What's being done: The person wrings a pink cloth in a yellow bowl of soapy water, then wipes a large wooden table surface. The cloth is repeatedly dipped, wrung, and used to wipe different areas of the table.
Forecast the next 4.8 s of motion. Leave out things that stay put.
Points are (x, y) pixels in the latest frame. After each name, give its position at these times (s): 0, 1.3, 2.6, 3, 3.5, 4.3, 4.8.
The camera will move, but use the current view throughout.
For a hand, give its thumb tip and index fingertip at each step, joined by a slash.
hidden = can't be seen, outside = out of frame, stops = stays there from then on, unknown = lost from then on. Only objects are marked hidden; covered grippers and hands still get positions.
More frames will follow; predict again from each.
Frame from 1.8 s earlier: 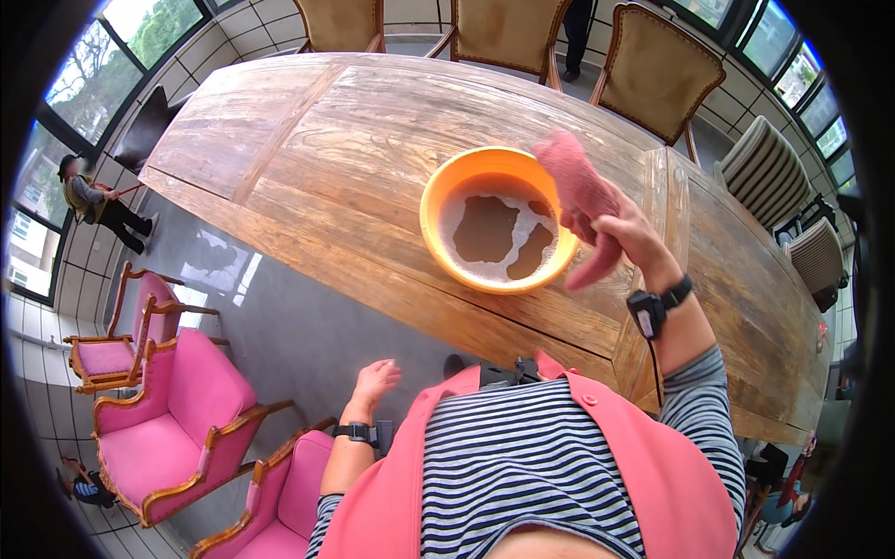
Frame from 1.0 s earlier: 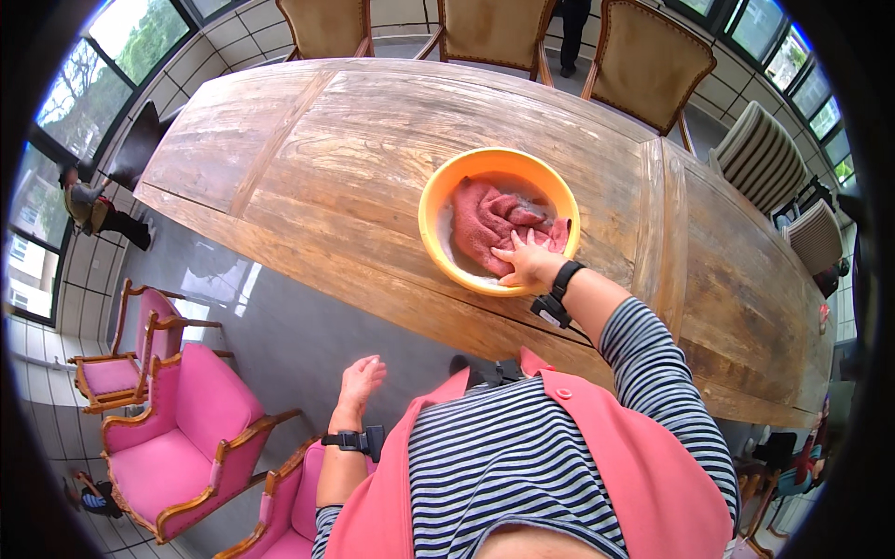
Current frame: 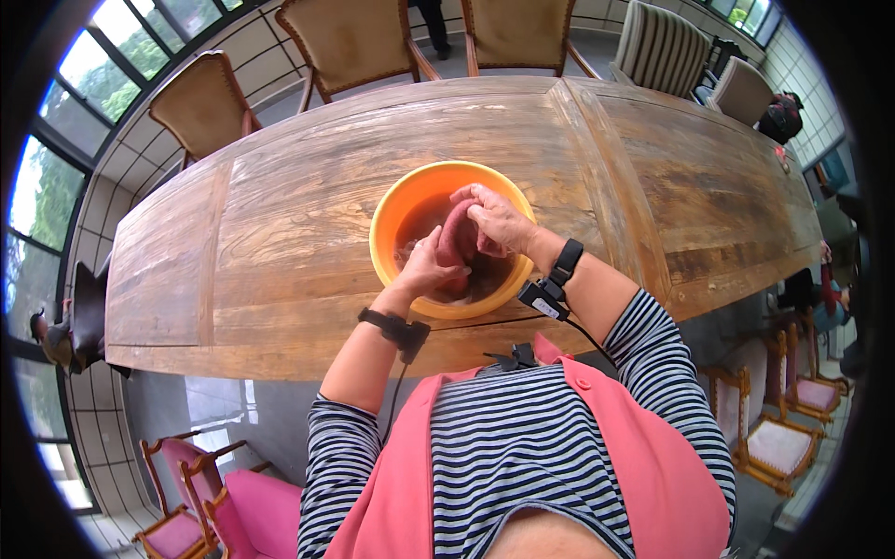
pink cloth: (459, 238) (464, 262) (485, 253) (488, 254) (468, 244) (466, 266) (462, 254)
left hand: (462, 262)/(450, 232) (428, 307)/(438, 275) (483, 252)/(488, 239) (498, 242)/(498, 248) (435, 239)/(434, 236) (428, 298)/(435, 281) (438, 279)/(444, 241)
right hand: (471, 211)/(455, 202) (491, 272)/(480, 263) (501, 210)/(471, 225) (488, 219)/(473, 231) (497, 243)/(510, 234) (496, 278)/(497, 276) (485, 256)/(494, 259)

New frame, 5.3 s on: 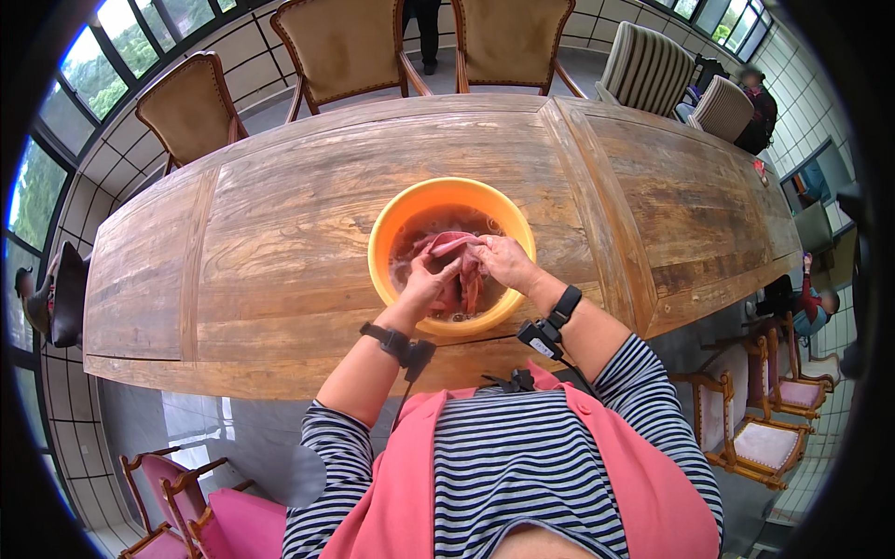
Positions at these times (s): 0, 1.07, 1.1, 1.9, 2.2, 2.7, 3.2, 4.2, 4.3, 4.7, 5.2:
pink cloth: (454, 263) (462, 264) (462, 265) (466, 262) (479, 263) (454, 271) (446, 263) (467, 265) (466, 262) (455, 266) (450, 275)
left hand: (457, 260)/(431, 251) (427, 248)/(427, 242) (425, 249)/(424, 241) (515, 295)/(500, 295) (442, 262)/(437, 243) (423, 313)/(426, 291) (437, 274)/(443, 261) (461, 234)/(452, 245) (447, 232)/(433, 242) (436, 288)/(438, 258) (443, 289)/(435, 286)
right hand: (469, 245)/(463, 249) (498, 244)/(498, 246) (498, 248)/(499, 249) (512, 260)/(513, 253) (509, 264)/(516, 249) (489, 305)/(461, 280) (467, 262)/(478, 245) (473, 240)/(471, 239) (476, 247)/(480, 247) (490, 278)/(486, 239) (484, 286)/(484, 284)

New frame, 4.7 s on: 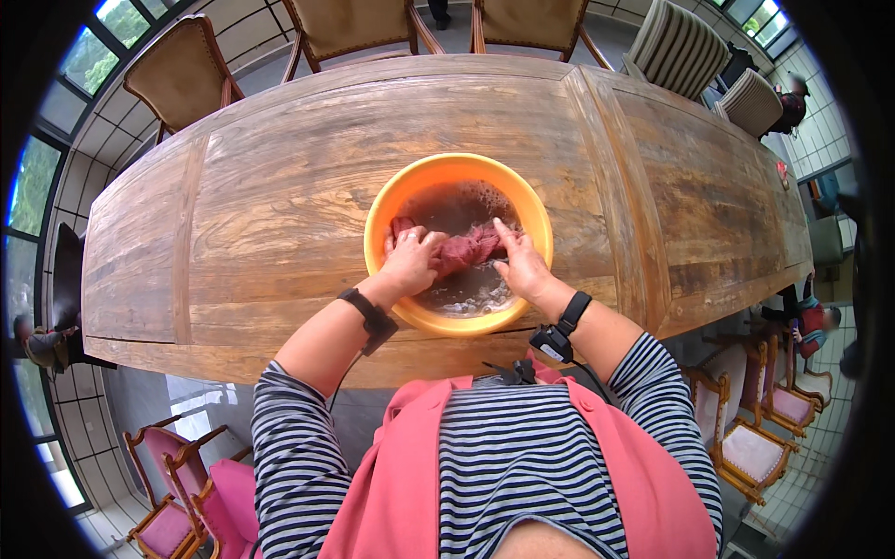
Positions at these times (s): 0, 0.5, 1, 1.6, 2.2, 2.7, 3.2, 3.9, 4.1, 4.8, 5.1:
pink cloth: (461, 249) (456, 254) (482, 257) (482, 247) (479, 248) (460, 248) (456, 252) (489, 252) (500, 255) (469, 259) (458, 254)
left hand: (440, 272)/(443, 239) (447, 270)/(438, 265) (481, 257)/(495, 237) (470, 223)/(467, 226) (455, 240)/(465, 233) (433, 256)/(433, 211) (424, 284)/(427, 269) (504, 288)/(519, 266) (490, 270)/(503, 245) (431, 294)/(435, 244) (424, 291)/(436, 262)
right hand: (498, 264)/(498, 222) (491, 268)/(492, 265) (496, 209)/(470, 225) (483, 225)/(476, 217) (493, 207)/(486, 199) (490, 241)/(501, 202) (489, 279)/(474, 247) (485, 224)/(470, 236) (495, 225)/(482, 230) (501, 252)/(502, 223) (493, 278)/(471, 255)

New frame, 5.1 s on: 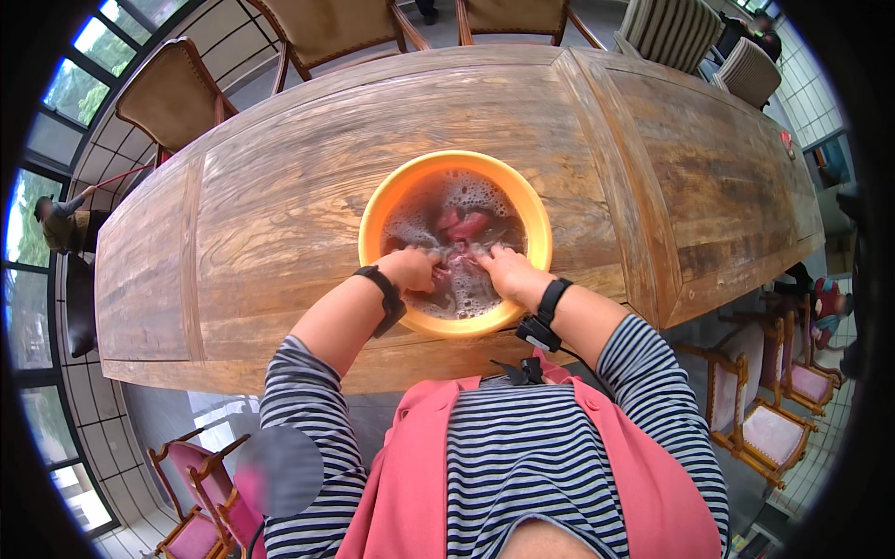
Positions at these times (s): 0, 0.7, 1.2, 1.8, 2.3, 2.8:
pink cloth: (459, 252) (473, 237) (471, 256) (469, 254) (451, 248) (463, 244)
left hand: (427, 292)/(438, 262) (498, 274)/(504, 266) (450, 235)/(447, 228) (435, 287)/(442, 257) (452, 238)/(448, 232) (526, 274)/(524, 273)
right hand: (496, 273)/(473, 251) (490, 206)/(469, 222) (476, 225)/(476, 218) (500, 276)/(482, 239) (478, 223)/(475, 231) (495, 214)/(474, 226)

